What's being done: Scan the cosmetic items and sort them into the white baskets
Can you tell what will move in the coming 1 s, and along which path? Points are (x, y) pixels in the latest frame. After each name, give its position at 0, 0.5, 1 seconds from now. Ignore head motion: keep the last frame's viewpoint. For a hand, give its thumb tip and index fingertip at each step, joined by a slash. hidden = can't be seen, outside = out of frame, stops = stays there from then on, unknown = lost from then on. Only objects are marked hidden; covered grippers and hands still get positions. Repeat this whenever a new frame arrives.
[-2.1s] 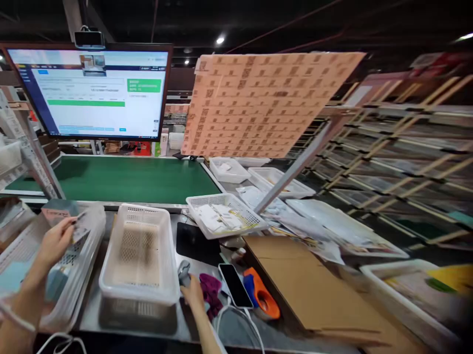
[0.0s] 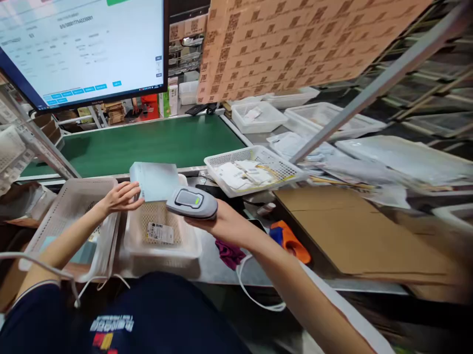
gray barcode scanner: (192, 204) (219, 233) (163, 225)
light blue cosmetic box: (154, 182) (157, 199) (157, 199)
light blue cosmetic box: (72, 251) (72, 251) (60, 247)
left hand: (134, 197)/(145, 200) (77, 258)/(88, 226) (55, 269)/(69, 247)
right hand: (179, 218)/(174, 200) (205, 243)/(208, 241) (155, 242)/(151, 230)

